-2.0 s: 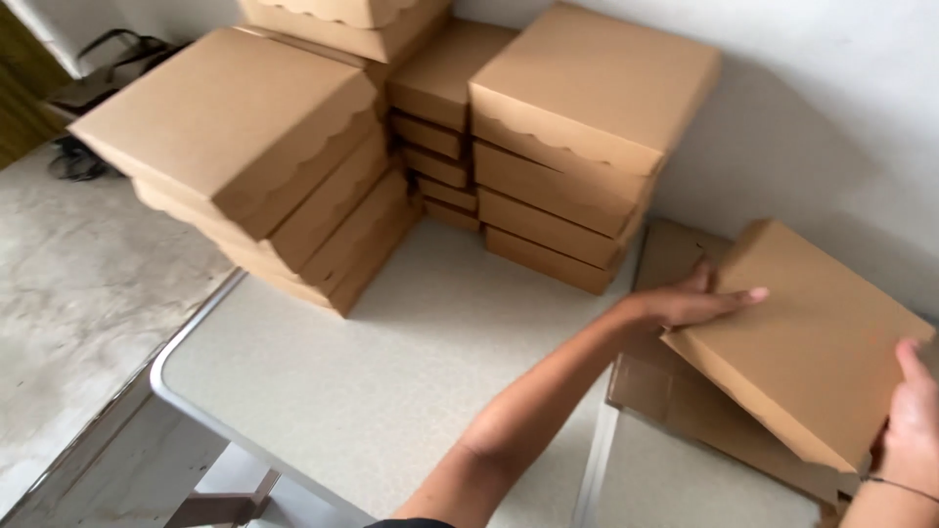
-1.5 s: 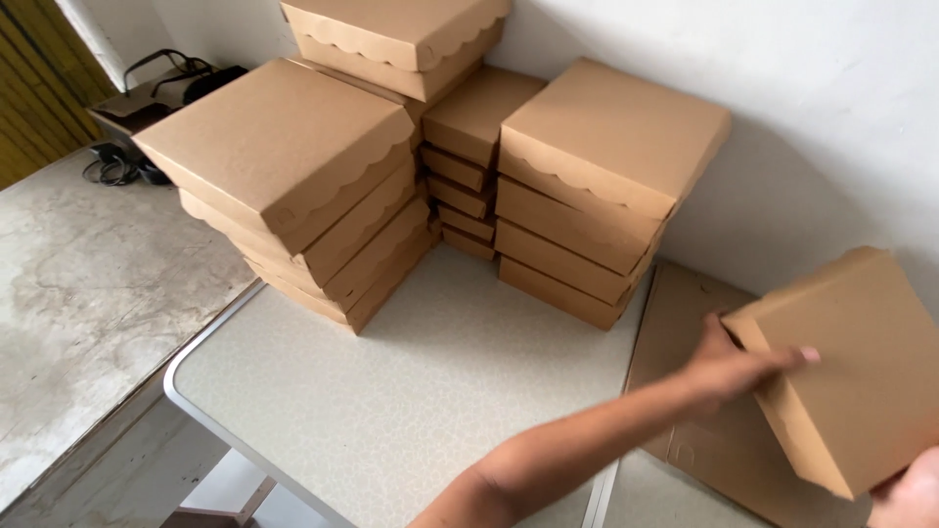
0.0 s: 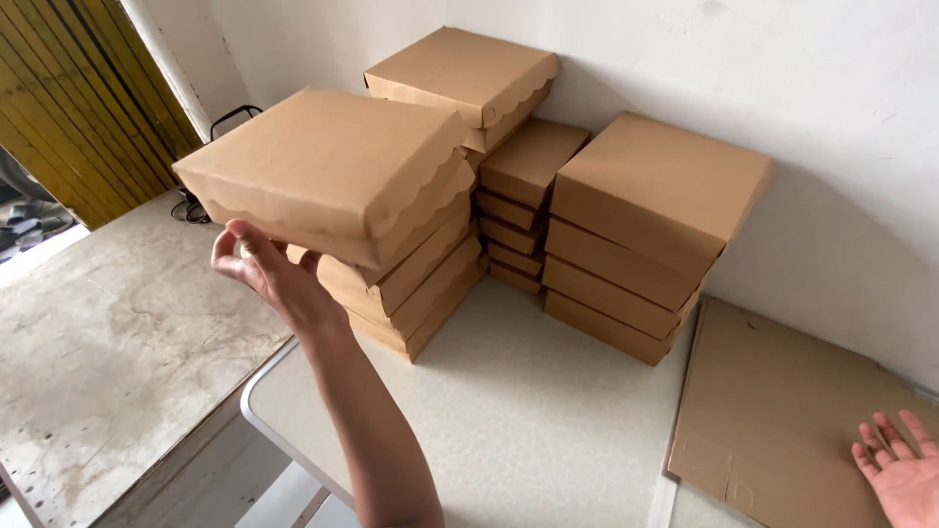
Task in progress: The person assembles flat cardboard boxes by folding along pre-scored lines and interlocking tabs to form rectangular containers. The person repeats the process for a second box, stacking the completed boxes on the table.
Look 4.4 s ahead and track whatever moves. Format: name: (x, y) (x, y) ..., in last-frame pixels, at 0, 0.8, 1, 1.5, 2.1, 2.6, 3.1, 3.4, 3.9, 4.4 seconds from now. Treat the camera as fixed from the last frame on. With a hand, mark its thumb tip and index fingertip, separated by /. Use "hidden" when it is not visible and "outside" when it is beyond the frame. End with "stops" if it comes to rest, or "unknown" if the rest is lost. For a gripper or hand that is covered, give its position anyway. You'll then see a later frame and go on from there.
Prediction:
large closed cardboard box: (326, 169) (354, 136) (355, 133) (352, 124) hidden hidden hidden hidden hidden hidden
left hand: (239, 223)/(236, 232) (331, 196)/(266, 179) (395, 208)/(280, 159) (339, 202)/(257, 170) (630, 303)/(606, 266) (726, 468)/(727, 426) (719, 464)/(716, 428) stops
right hand: (936, 426)/(905, 409) (938, 424)/(896, 413) (935, 420)/(893, 413) outside/(904, 407) outside outside outside outside outside outside

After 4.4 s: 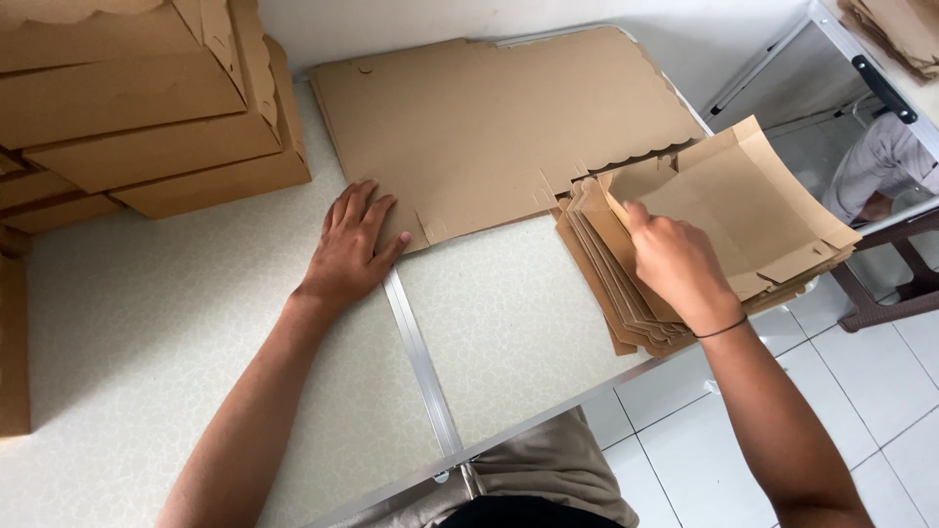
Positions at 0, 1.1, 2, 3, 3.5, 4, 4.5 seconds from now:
small foldable cardboard box: (729, 217) (428, 141) (285, 240) (281, 242) (279, 251) stops
left hand: (406, 231)/(392, 201) (394, 207)/(399, 202) (359, 222)/(371, 214) (367, 222)/(377, 211) (366, 226)/(377, 219) (371, 221)/(384, 216) (375, 222)/(392, 220)
right hand: (652, 242)/(635, 216) (533, 118)/(549, 103) (432, 229)/(441, 205) (406, 241)/(408, 208) (402, 243)/(402, 199) (398, 247)/(394, 228) (403, 251)/(392, 234)

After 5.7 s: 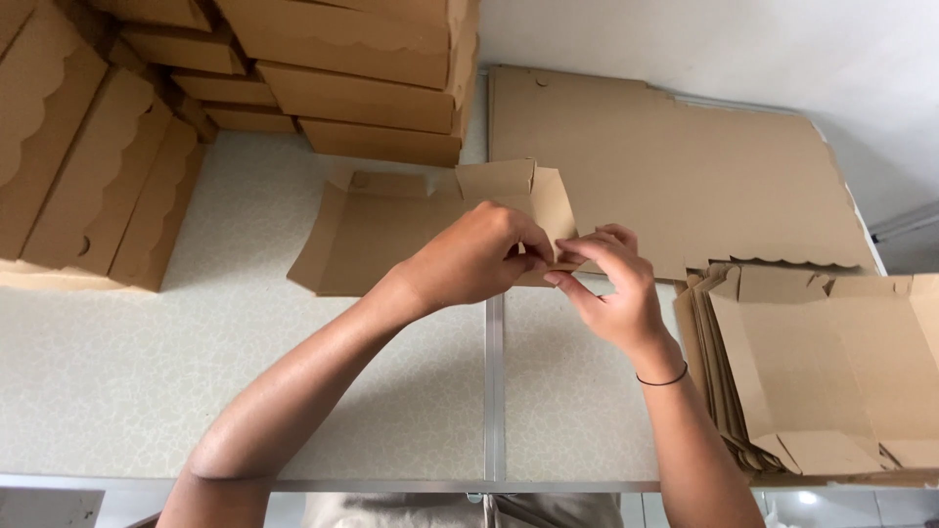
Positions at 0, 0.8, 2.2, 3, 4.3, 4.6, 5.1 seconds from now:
small foldable cardboard box: (437, 227) (510, 191) (525, 201) (515, 217) (489, 263) (488, 254) (589, 278)
left hand: (542, 263)/(552, 264) (530, 233)/(535, 227) (560, 244)/(559, 241) (562, 245)/(572, 238) (410, 179)/(425, 188) (382, 187)/(412, 167) (457, 249)/(529, 191)
right hand: (545, 273)/(559, 243) (560, 262)/(572, 243) (572, 248)/(585, 254) (581, 249)/(588, 240) (579, 254)/(583, 197) (572, 234)/(571, 204) (611, 205)/(627, 213)

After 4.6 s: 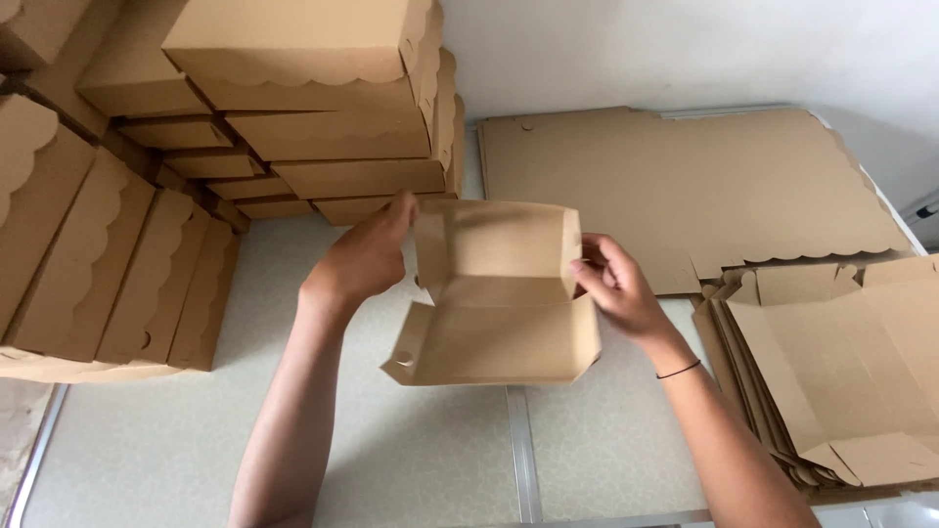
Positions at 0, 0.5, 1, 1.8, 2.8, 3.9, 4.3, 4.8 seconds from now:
small foldable cardboard box: (493, 298) (596, 306) (517, 184) (536, 210) (538, 223) (539, 221) (536, 222) (519, 253)
left hand: (386, 252)/(411, 230) (455, 300)/(509, 240) (518, 256)/(521, 244) (554, 271)/(560, 287) (565, 296)/(568, 296) (551, 300)/(546, 295) (562, 303)/(559, 279) (545, 297)/(544, 308)
right hand: (572, 265)/(568, 238) (602, 234)/(625, 237) (645, 237)/(643, 226) (579, 297)/(589, 310) (581, 298)/(598, 321) (576, 300)/(581, 312) (568, 307)/(577, 309) (565, 305)/(606, 256)

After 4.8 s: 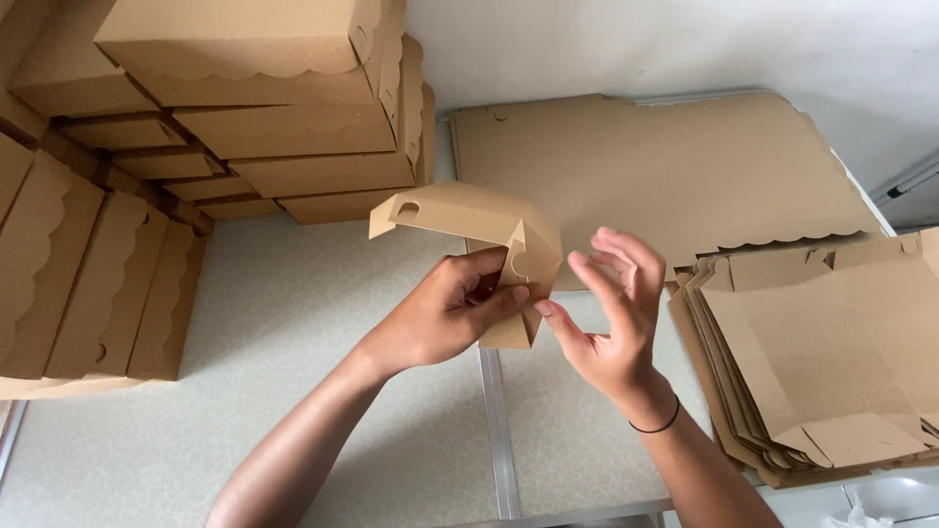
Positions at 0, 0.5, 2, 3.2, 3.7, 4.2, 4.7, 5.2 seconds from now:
small foldable cardboard box: (487, 249) (483, 273) (493, 256) (494, 270) (488, 272) (480, 261) (537, 234) (508, 221)
left hand: (516, 294)/(514, 305) (562, 317)/(548, 307) (536, 290)/(546, 277) (549, 306)/(545, 279) (549, 309)/(546, 276) (533, 296)/(531, 276) (463, 237)/(496, 232) (493, 228)/(491, 248)
right hand: (537, 301)/(576, 250) (585, 281)/(582, 296) (570, 283)/(574, 297) (586, 276)/(604, 273) (571, 282)/(580, 273) (550, 307)/(574, 268) (542, 287)/(638, 209) (543, 290)/(592, 259)

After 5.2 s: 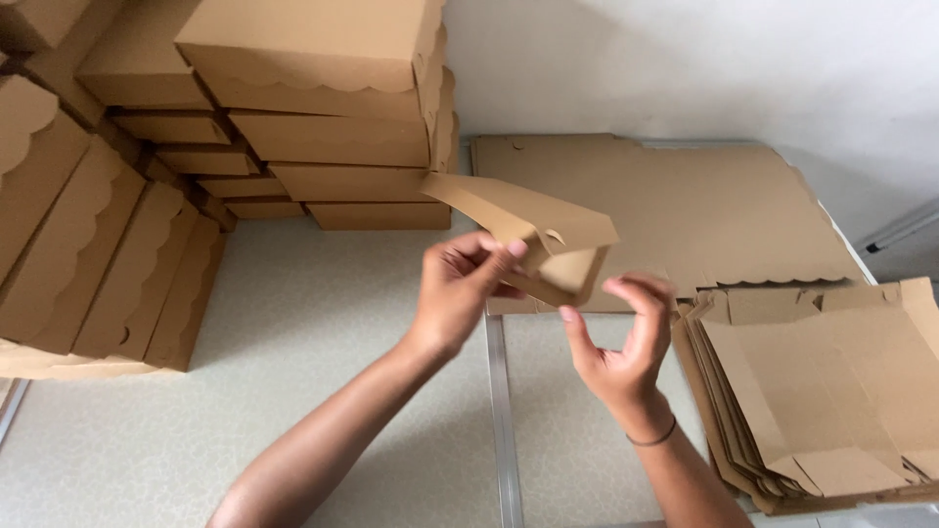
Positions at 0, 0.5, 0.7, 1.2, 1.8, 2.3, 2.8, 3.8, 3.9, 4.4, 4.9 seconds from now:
small foldable cardboard box: (536, 239) (542, 261) (543, 261) (540, 257) (540, 259) (534, 259) (517, 267) (500, 284) (496, 288) (496, 303) (505, 312)
left hand: (522, 245)/(518, 263) (563, 299)/(552, 293) (565, 294)/(555, 289) (567, 301)/(570, 303) (574, 306)/(574, 311) (573, 305)/(573, 311) (566, 301)/(566, 302) (557, 299)/(560, 295) (559, 302)/(562, 296) (561, 309)/(564, 308) (582, 341)/(592, 298)
right hand: (563, 307)/(611, 280) (579, 296)/(586, 292) (571, 305)/(583, 299) (586, 300)/(591, 301) (585, 305)/(589, 311) (582, 303)/(585, 306) (579, 302)/(576, 306) (571, 305)/(570, 305) (572, 304)/(573, 306) (574, 307)/(573, 313) (594, 293)/(595, 297)

